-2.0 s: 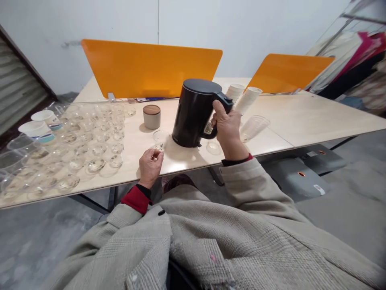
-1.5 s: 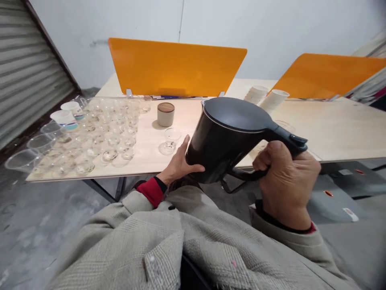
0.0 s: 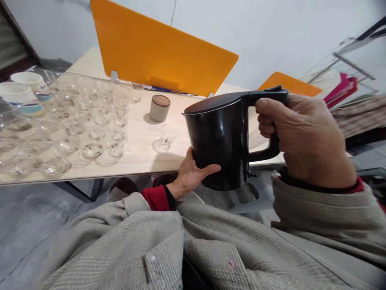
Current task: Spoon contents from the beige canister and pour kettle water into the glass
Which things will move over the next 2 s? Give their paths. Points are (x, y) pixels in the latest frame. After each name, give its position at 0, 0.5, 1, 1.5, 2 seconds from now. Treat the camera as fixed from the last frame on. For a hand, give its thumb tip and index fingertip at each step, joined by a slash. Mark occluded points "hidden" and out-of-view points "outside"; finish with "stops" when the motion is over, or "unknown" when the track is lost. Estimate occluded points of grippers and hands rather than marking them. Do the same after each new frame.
right hand: (254, 103)/(263, 115) (248, 100)/(252, 111) (247, 101)/(250, 111) (244, 101)/(247, 111) (249, 101)/(252, 112)

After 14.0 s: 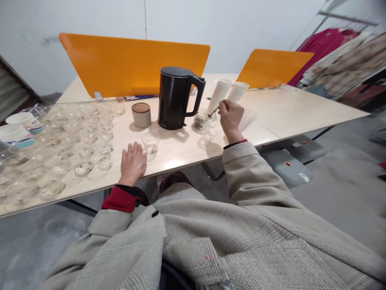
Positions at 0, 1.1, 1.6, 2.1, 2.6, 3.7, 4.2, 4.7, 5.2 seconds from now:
long gold spoon: hidden (155, 139) (155, 136) (156, 136) (157, 137) (209, 116) hidden hidden hidden

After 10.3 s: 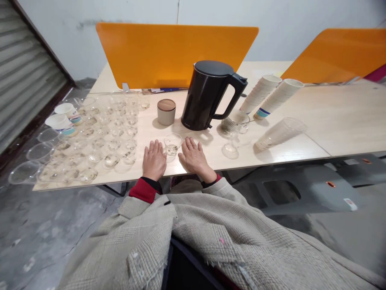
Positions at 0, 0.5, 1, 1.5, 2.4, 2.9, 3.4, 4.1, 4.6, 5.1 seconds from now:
clear plastic cup: (172, 146) (172, 146) (172, 146) (172, 146) (165, 124) (148, 103) (145, 107) (142, 108) (146, 106) (146, 106)
right hand: (180, 153)/(182, 142) (180, 153)/(182, 142) (180, 153)/(182, 142) (180, 153)/(182, 142) (162, 129)/(165, 107) (147, 104)/(150, 96) (143, 115)/(147, 105) (143, 111)/(146, 100) (172, 142)/(171, 140) (243, 143)/(241, 138)

